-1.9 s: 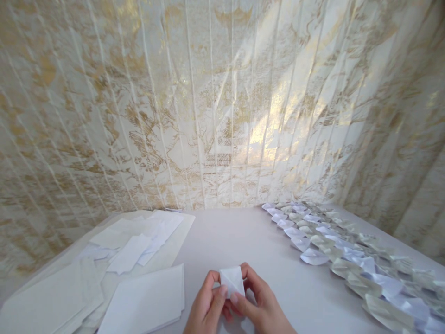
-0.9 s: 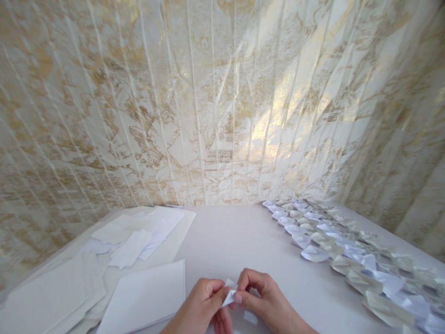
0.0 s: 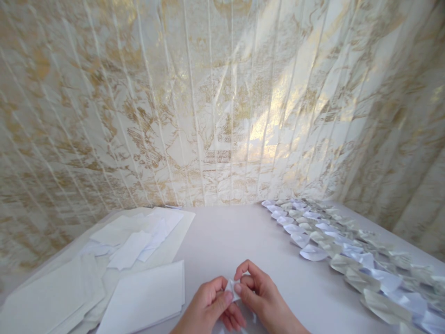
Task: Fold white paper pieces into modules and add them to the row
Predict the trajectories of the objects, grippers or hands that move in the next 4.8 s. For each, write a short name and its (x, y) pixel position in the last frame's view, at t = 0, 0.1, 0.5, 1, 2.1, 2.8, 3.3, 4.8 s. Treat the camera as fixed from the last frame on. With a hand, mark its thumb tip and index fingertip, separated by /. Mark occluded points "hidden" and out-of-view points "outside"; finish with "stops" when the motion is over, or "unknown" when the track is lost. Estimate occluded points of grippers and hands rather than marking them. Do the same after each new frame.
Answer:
small white folded paper piece: (233, 289) (233, 288) (233, 288) (231, 279) (234, 286) (233, 284) (232, 284) (232, 297)
left hand: (234, 288)/(232, 302) (234, 287)/(233, 302) (234, 286)/(234, 303) (231, 282)/(229, 279) (237, 292)/(233, 283) (232, 284)/(228, 275) (231, 289)/(230, 283) (230, 289)/(223, 280)
right hand: (235, 281)/(237, 284) (235, 279)/(237, 284) (232, 286)/(231, 281) (236, 280)/(226, 276) (236, 292)/(228, 283) (239, 281)/(230, 282) (236, 288)/(233, 292) (237, 287)/(234, 284)

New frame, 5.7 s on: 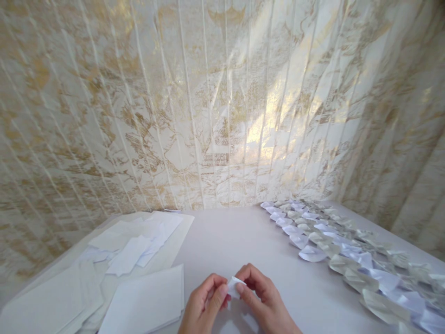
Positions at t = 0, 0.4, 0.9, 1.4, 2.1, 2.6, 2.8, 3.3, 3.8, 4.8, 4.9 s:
small white folded paper piece: (235, 287) (233, 290) (225, 288) (229, 299) (232, 288) stops
left hand: (228, 282)/(230, 296) (236, 295)/(238, 300) (225, 277)/(227, 298) (230, 287)/(226, 301) (236, 295)/(231, 285) (231, 294)/(223, 308) (229, 292)/(221, 302) (231, 288)/(226, 287) (229, 288)/(224, 298) (230, 287)/(222, 298) (231, 287)/(218, 296)
right hand: (237, 282)/(237, 294) (235, 297)/(235, 302) (235, 298)/(227, 293) (229, 298)/(234, 306) (237, 281)/(242, 292) (232, 286)/(240, 297) (233, 285)/(239, 289) (233, 287)/(239, 292) (234, 282)/(236, 295) stops

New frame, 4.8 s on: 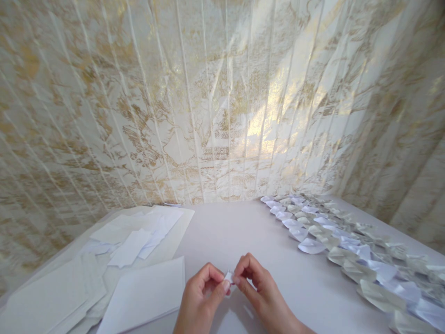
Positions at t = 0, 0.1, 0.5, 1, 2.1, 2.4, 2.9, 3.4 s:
small white folded paper piece: (229, 280) (230, 280) (230, 279) (227, 276) (229, 291) (229, 282) (231, 266) (229, 273)
left hand: (231, 278)/(223, 289) (231, 278)/(218, 287) (230, 280)/(216, 287) (227, 283)/(226, 276) (223, 286)/(226, 293) (222, 275)/(221, 285) (215, 265)/(221, 273) (218, 270)/(225, 271)
right hand: (233, 276)/(237, 284) (233, 274)/(238, 284) (235, 273)/(240, 279) (234, 273)/(233, 277) (235, 286)/(232, 291) (238, 277)/(237, 284) (245, 254)/(247, 265) (239, 278)/(233, 278)

